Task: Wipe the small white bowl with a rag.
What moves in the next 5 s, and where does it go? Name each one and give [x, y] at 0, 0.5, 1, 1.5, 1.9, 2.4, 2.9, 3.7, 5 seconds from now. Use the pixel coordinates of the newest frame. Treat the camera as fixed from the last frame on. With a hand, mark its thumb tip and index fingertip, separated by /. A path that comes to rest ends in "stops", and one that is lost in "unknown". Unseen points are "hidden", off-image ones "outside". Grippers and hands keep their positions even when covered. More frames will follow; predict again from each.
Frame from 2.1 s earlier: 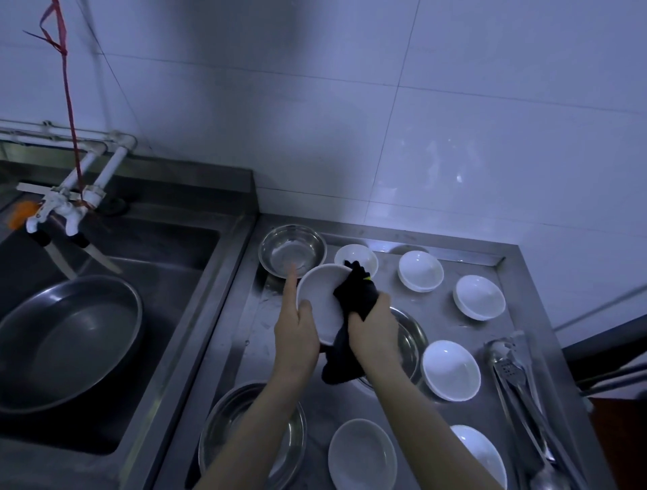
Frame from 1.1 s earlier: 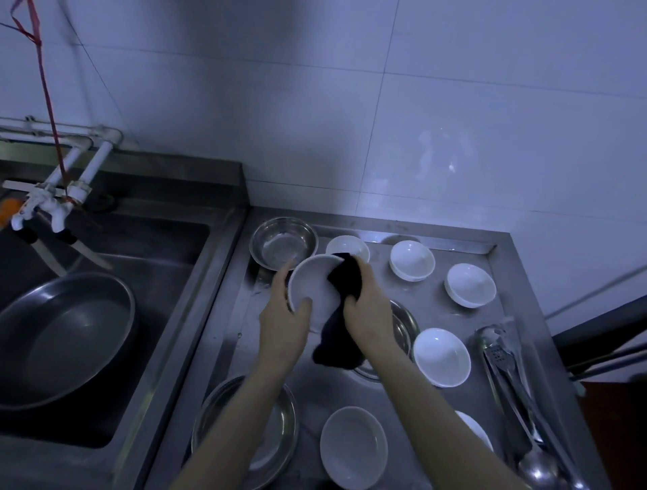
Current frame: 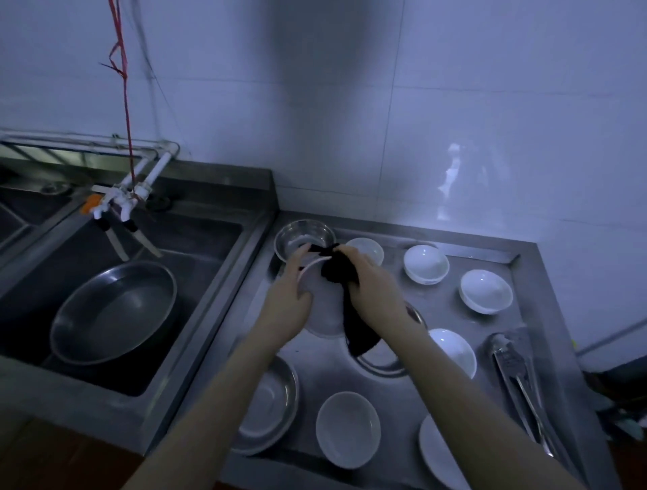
small white bowl: [328, 296] [294, 288] [280, 291] [284, 284] [287, 272] [288, 278] [291, 276] [285, 275] [255, 265]
dark rag with yellow patches: [352, 301] [315, 287] [302, 294] [304, 288] [302, 284] [306, 283] [306, 288] [303, 278] [278, 274]
left hand: [303, 293]/[312, 245] [265, 284]/[297, 247] [255, 278]/[290, 248] [263, 270]/[294, 240] [260, 276]/[278, 235] [263, 282]/[276, 248] [263, 283]/[273, 252] [267, 256]/[259, 234] [246, 248]/[261, 225]
right hand: [348, 275]/[336, 245] [320, 264]/[303, 236] [304, 269]/[290, 248] [311, 262]/[300, 242] [313, 259]/[307, 236] [314, 260]/[305, 234] [320, 266]/[314, 240] [322, 262]/[314, 233] [267, 247]/[288, 224]

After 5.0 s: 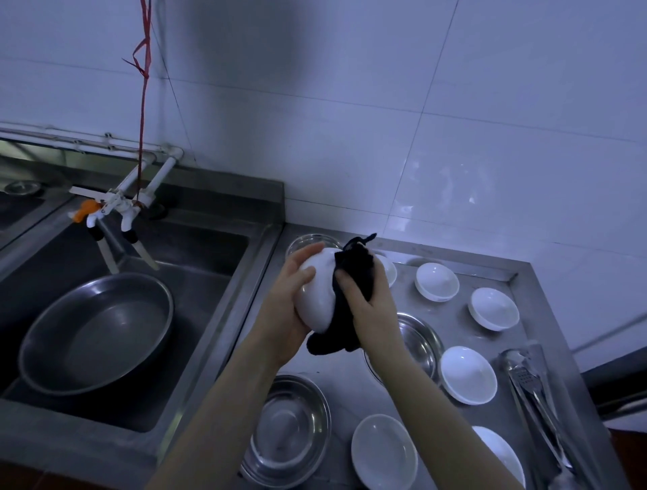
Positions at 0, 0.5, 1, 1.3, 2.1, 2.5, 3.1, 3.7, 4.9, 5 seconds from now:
small white bowl: [323, 291] [319, 301] [319, 297] [310, 295] [313, 299] [313, 283] [299, 279] [297, 294] [325, 346] [325, 346]
dark rag with yellow patches: [346, 300] [345, 314] [342, 301] [329, 293] [330, 302] [331, 324] [325, 317] [307, 303] [376, 314] [376, 308]
left hand: [318, 273]/[325, 248] [313, 283]/[322, 260] [310, 279]/[317, 252] [290, 255]/[320, 254] [306, 265]/[323, 260] [292, 263]/[294, 242] [256, 249]/[285, 242] [283, 275]/[289, 258] [323, 369]/[344, 359] [334, 362]/[348, 349]
right hand: [339, 273]/[352, 248] [325, 283]/[337, 254] [333, 276]/[345, 244] [320, 285]/[317, 256] [316, 257]/[310, 257] [336, 294]/[340, 273] [319, 335]/[319, 293] [301, 288]/[302, 265] [385, 296]/[381, 295] [384, 291]/[380, 292]

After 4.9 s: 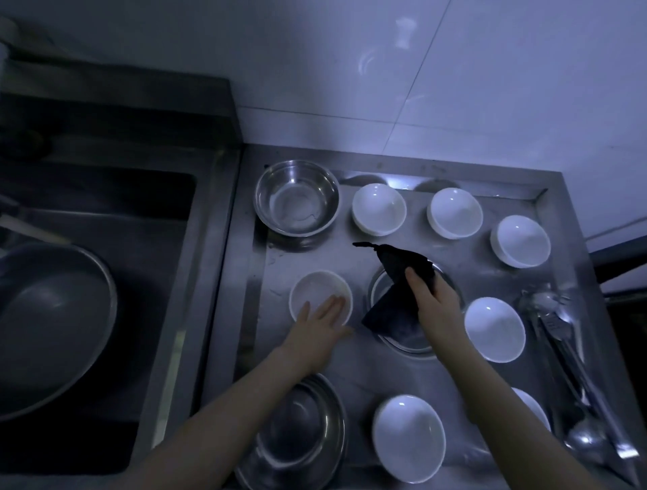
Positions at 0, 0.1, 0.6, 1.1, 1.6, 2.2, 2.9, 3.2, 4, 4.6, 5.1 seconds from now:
dark rag with yellow patches: [398, 293] [398, 285] [376, 228] [377, 214] [342, 242] [279, 265] [235, 324] [332, 264] [430, 298] [455, 275] [424, 297]
small stainless steel bowl: [297, 199] [297, 199] [298, 191] [305, 193] [334, 252] [264, 295] [235, 336] [284, 331] [446, 367] [461, 369] [459, 362]
left hand: [326, 345]/[350, 327] [341, 341]/[355, 319] [290, 218]/[254, 193] [282, 225]/[271, 183] [292, 249]/[294, 206] [220, 300]/[213, 234] [187, 297]/[174, 237] [212, 312]/[206, 238] [328, 324]/[333, 250] [334, 323]/[338, 253] [338, 311]/[351, 240]
right hand: [411, 269]/[403, 264] [409, 261]/[402, 260] [385, 207]/[378, 214] [389, 194]/[382, 197] [317, 228]/[328, 179] [268, 292]/[249, 257] [248, 346]/[209, 319] [355, 306]/[334, 270] [416, 313]/[376, 245] [430, 330]/[379, 279] [433, 308]/[415, 266]

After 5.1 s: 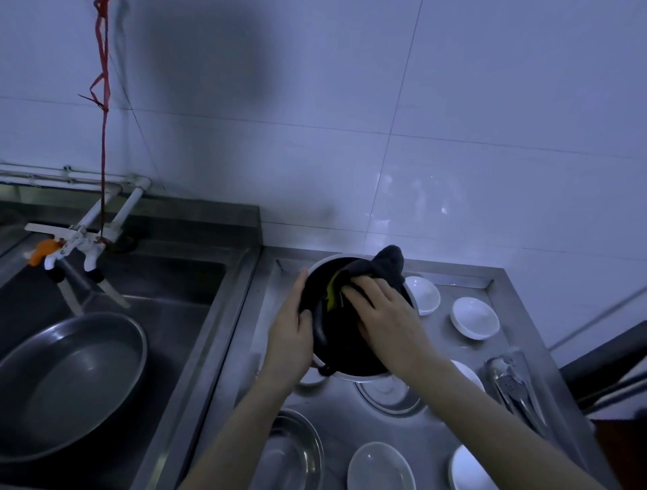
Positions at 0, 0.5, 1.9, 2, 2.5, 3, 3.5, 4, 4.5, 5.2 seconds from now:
dark rag with yellow patches: [354, 305] [355, 294] [364, 323] [369, 314] [362, 329] [365, 299] [360, 298] [362, 302] [347, 310] [366, 298]
small stainless steel bowl: [356, 317] [349, 312] [346, 309] [351, 315] [340, 323] [343, 291] [344, 314] [346, 328] [351, 351] [344, 300]
left hand: [303, 308]/[309, 266] [299, 305]/[305, 261] [296, 309]/[296, 265] [299, 311]/[307, 268] [287, 312]/[295, 271] [310, 315]/[282, 260] [297, 317]/[300, 259] [308, 324]/[298, 263] [305, 337]/[334, 279] [306, 311]/[284, 257]
right hand: [359, 311]/[348, 287] [364, 306]/[348, 306] [377, 329]/[397, 318] [389, 312]/[404, 298] [380, 327]/[396, 318] [386, 299]/[400, 262] [378, 285]/[384, 269] [379, 291]/[386, 280] [363, 294]/[359, 274] [385, 287]/[397, 275]

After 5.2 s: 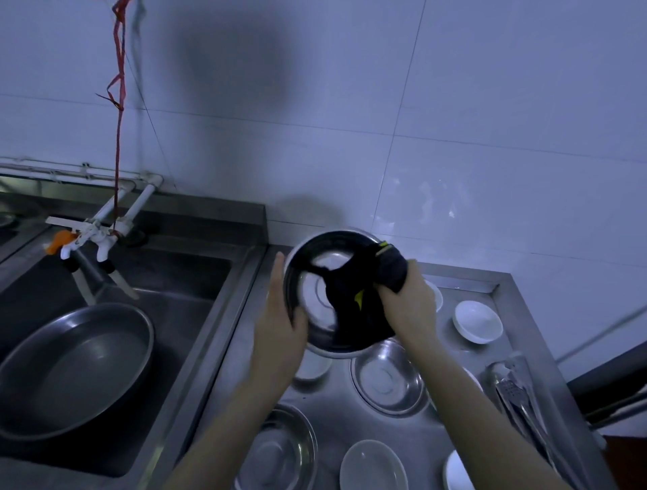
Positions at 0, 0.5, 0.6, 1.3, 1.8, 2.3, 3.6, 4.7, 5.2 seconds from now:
dark rag with yellow patches: [362, 293] [349, 292] [357, 295] [356, 314] [345, 307] [354, 296] [350, 312] [353, 313] [346, 317]
small stainless steel bowl: [339, 293] [344, 330] [335, 311] [338, 307] [319, 300] [331, 292] [331, 310] [330, 318] [321, 316]
left hand: [301, 302]/[280, 249] [296, 317]/[323, 259] [289, 313]/[300, 252] [294, 322]/[286, 259] [274, 309]/[277, 249] [297, 299]/[277, 240] [288, 325]/[292, 263] [289, 316]/[295, 265] [278, 320]/[281, 273]
right hand: [381, 282]/[393, 271] [370, 276]/[373, 261] [374, 285]/[383, 270] [373, 302]/[387, 291] [360, 296]/[375, 282] [370, 283]/[384, 271] [365, 295]/[378, 282] [367, 293]/[376, 280] [361, 301]/[372, 287]

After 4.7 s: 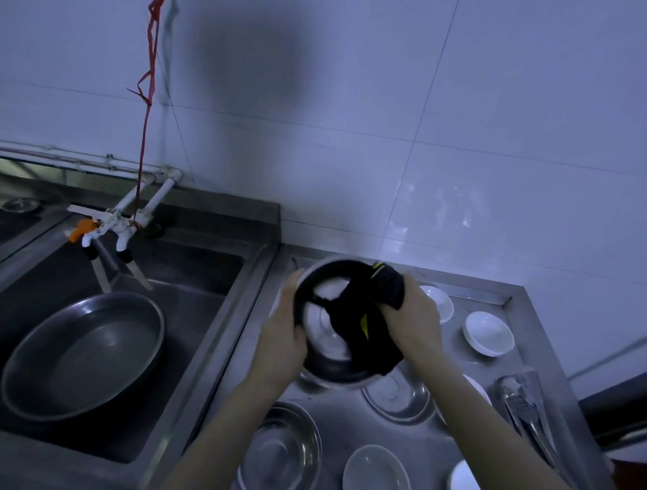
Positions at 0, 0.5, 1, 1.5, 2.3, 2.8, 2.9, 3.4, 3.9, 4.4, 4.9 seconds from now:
dark rag with yellow patches: [366, 317] [359, 321] [365, 298] [362, 326] [331, 316] [320, 319] [321, 311] [315, 295] [301, 314] [340, 322] [331, 327]
small stainless steel bowl: [344, 321] [335, 318] [333, 310] [329, 288] [327, 298] [316, 300] [314, 295] [306, 272] [306, 274] [314, 300] [304, 310]
left hand: [303, 317]/[313, 266] [292, 320]/[298, 274] [282, 283]/[276, 262] [301, 295]/[299, 267] [318, 281]/[325, 243] [288, 263]/[306, 247] [286, 261]/[300, 245] [277, 238]/[283, 230] [268, 246]/[279, 237] [275, 262]/[288, 256] [270, 270]/[281, 263]
right hand: [381, 298]/[391, 286] [375, 306]/[387, 293] [378, 292]/[383, 273] [368, 319]/[381, 284] [341, 294]/[324, 261] [335, 301]/[315, 269] [341, 281]/[323, 247] [323, 272]/[311, 236] [295, 307]/[291, 267] [340, 254]/[335, 242] [342, 252]/[336, 264]

